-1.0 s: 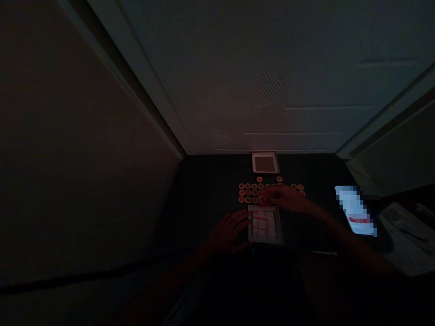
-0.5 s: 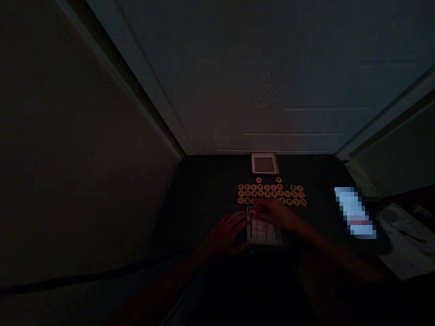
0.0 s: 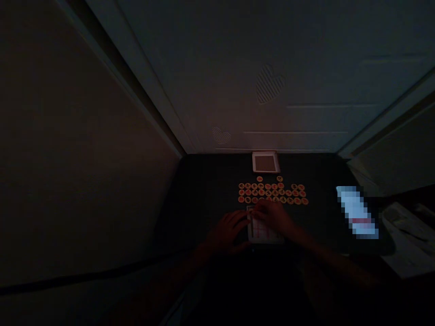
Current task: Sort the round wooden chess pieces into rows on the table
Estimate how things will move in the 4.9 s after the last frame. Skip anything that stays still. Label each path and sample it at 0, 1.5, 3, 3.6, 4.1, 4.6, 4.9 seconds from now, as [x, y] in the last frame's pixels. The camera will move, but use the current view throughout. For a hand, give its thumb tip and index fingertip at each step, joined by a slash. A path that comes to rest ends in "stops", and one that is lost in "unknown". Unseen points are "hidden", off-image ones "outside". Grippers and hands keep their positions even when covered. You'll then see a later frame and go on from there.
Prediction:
left hand: [248, 244]/[251, 223] [252, 240]/[256, 219] [263, 199]/[263, 199] [265, 201]/[263, 200] [264, 204]/[261, 199] stops
right hand: [255, 213]/[255, 215] [276, 230]/[271, 222] [282, 237]/[279, 223] [277, 248]/[274, 238] [279, 247]/[276, 235] stops

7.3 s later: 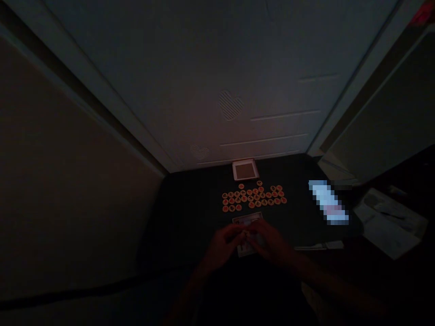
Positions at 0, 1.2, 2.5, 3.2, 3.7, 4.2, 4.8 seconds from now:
round wooden chess piece: [245, 234] [241, 231] [265, 227] [273, 230] [267, 233] [262, 234] [252, 230]
left hand: [245, 236]/[247, 230] [242, 236]/[242, 227] [238, 234]/[240, 236] [255, 234]/[257, 237] [270, 238]/[268, 247] [261, 233]/[266, 237] [250, 236]/[252, 242]
right hand: [250, 243]/[244, 234] [246, 234]/[245, 230] [264, 230]/[263, 224] [274, 232]/[270, 226] [272, 238]/[266, 230] [264, 238]/[257, 229] [257, 239]/[250, 228]

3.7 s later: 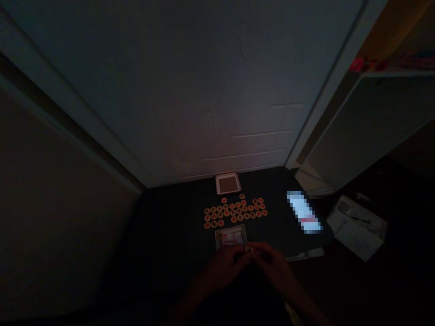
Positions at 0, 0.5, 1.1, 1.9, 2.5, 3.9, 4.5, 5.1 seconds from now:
round wooden chess piece: [248, 250] [242, 251] [233, 248] [222, 244] [219, 246] [207, 250] stops
left hand: [250, 255]/[249, 264] [242, 251]/[248, 254] [231, 254]/[234, 261] [215, 246]/[218, 242] [216, 247]/[217, 242] [222, 249]/[223, 238] stops
right hand: [252, 255]/[247, 247] [244, 256]/[237, 246] [238, 257]/[231, 246] [226, 251]/[221, 245] [223, 251]/[220, 251] [234, 253]/[226, 250] [237, 253]/[229, 250] [244, 234]/[238, 223]

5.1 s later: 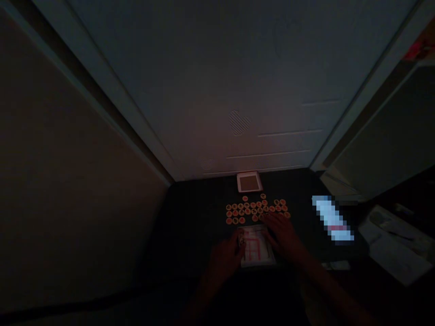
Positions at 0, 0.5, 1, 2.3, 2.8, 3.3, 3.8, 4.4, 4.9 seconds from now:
square white box with red grid sheet: [256, 245] [255, 246] [242, 248] [238, 248] [238, 247] [246, 248] stops
round wooden chess piece: [255, 211] [255, 211] [255, 211] [254, 213] [256, 224] [268, 230] [269, 231] [254, 241] [246, 243]
left hand: [243, 245]/[243, 232] [240, 246]/[239, 231] [228, 247]/[227, 232] [223, 248]/[222, 233] [225, 247]/[222, 233] [231, 248]/[229, 233] [235, 248]/[233, 232] [246, 243]/[246, 237] [247, 241]/[246, 240]
right hand: [266, 232]/[260, 221] [271, 228]/[267, 216] [259, 230]/[254, 217] [255, 231]/[250, 218] [260, 243]/[254, 230] [272, 241]/[267, 235] [272, 235]/[268, 232] [258, 248]/[252, 238] [253, 252]/[245, 243]

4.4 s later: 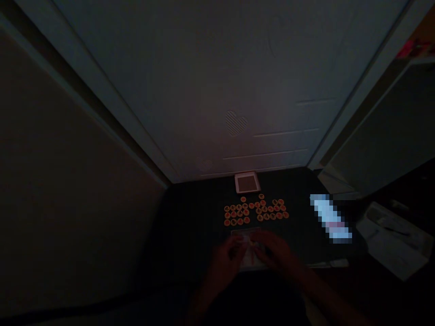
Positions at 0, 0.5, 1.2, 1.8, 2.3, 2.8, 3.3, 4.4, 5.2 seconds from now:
round wooden chess piece: [253, 243] [244, 245] [245, 244] [255, 236] [249, 237] [244, 240] hidden hidden hidden
left hand: [244, 246]/[245, 239] [246, 243]/[244, 242] [245, 246]/[247, 242] [237, 244]/[238, 231] [238, 246]/[239, 232] [242, 246]/[244, 234] stops
right hand: [257, 250]/[250, 240] [252, 254]/[243, 245] [249, 248]/[248, 245] [255, 237]/[251, 238] [249, 241]/[248, 243] [249, 240]/[247, 242] [251, 236]/[244, 237] stops

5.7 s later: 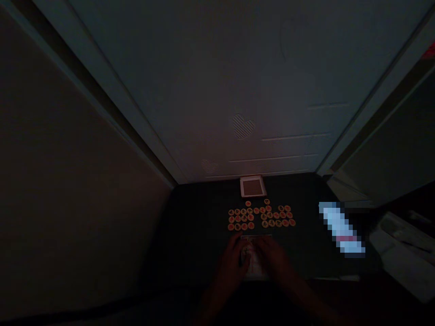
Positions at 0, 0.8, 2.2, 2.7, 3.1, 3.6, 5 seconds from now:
left hand: [246, 255]/[250, 243] [246, 257]/[251, 242] [246, 254]/[247, 240] [245, 253]/[247, 240] [243, 249]/[242, 238] [247, 286]/[244, 247] [232, 211]/[235, 208]
right hand: [261, 251]/[251, 245] [262, 252]/[251, 244] [259, 253]/[253, 244] [262, 253]/[255, 242] [267, 266]/[264, 243] [275, 281]/[269, 244] [286, 275]/[280, 242]

